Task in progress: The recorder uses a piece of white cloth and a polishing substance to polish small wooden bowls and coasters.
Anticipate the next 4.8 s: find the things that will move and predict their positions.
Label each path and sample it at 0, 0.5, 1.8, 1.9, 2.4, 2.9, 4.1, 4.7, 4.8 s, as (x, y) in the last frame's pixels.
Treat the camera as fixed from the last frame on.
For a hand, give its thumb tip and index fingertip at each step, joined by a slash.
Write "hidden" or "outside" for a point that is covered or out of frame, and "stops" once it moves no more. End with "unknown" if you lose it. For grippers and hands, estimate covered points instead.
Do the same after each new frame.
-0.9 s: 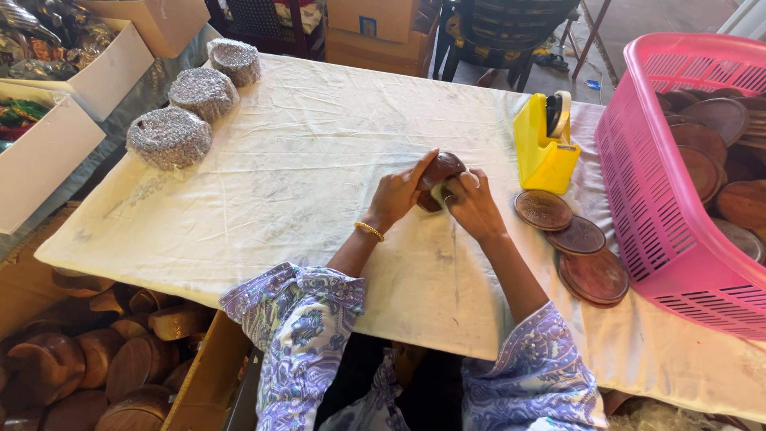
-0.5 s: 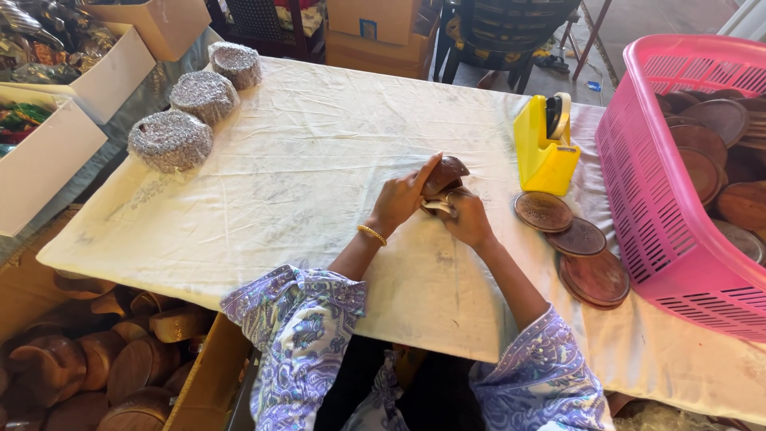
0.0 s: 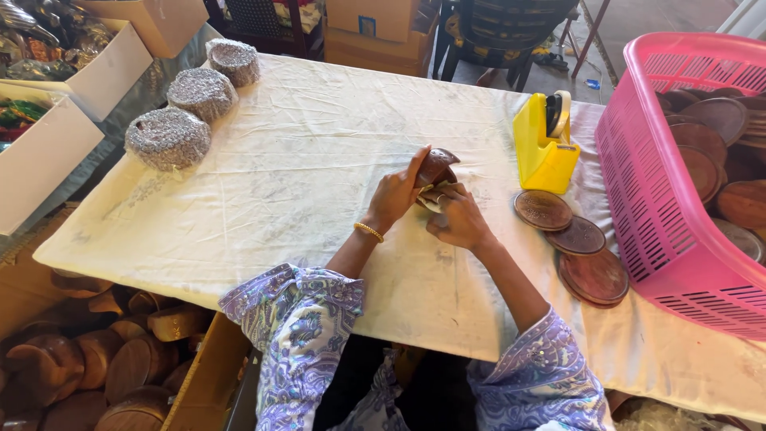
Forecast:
dark wooden notched bowl: (436, 175) (431, 169) (426, 182) (428, 192) (438, 200) (439, 189) (425, 176) stops
small white polishing cloth: (433, 198) (446, 188) (452, 167) (444, 168) (447, 175) (468, 173) (457, 177) (461, 166) (451, 172)
left hand: (422, 186)/(425, 141) (422, 163)/(424, 140) (409, 157)/(440, 164) (417, 159)/(447, 169) (427, 169)/(446, 166) (423, 164)/(453, 177) (395, 158)/(432, 159) (400, 158)/(436, 163) (401, 159)/(432, 161)
right hand: (432, 218)/(426, 196) (433, 200)/(436, 179) (461, 181)/(457, 161) (458, 188)/(446, 170) (454, 193)/(440, 174) (477, 181)/(467, 157) (469, 196)/(458, 160) (474, 184)/(466, 172) (463, 193)/(453, 181)

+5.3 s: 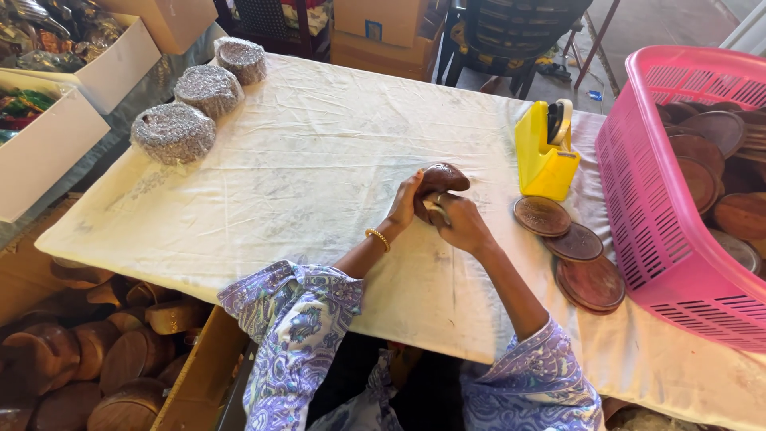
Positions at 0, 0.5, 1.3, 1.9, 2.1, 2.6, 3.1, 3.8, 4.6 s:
small white polishing cloth: (436, 208) (437, 193) (427, 182) (441, 189) (432, 197) (440, 197) (441, 198) (460, 183) (457, 190)
left hand: (418, 170)/(442, 176) (413, 165)/(441, 172) (401, 161)/(428, 163) (419, 165)/(444, 172) (419, 165)/(444, 177) (426, 171)/(444, 181) (431, 176)/(447, 165) (405, 162)/(435, 162) (429, 168)/(457, 178)
right hand: (435, 213)/(431, 203) (452, 207)/(438, 202) (445, 204)/(428, 193) (444, 193)/(450, 185) (437, 203)/(438, 199) (442, 187)/(450, 189) (451, 187)/(457, 183) (455, 189)/(469, 176) (462, 190)/(465, 185)

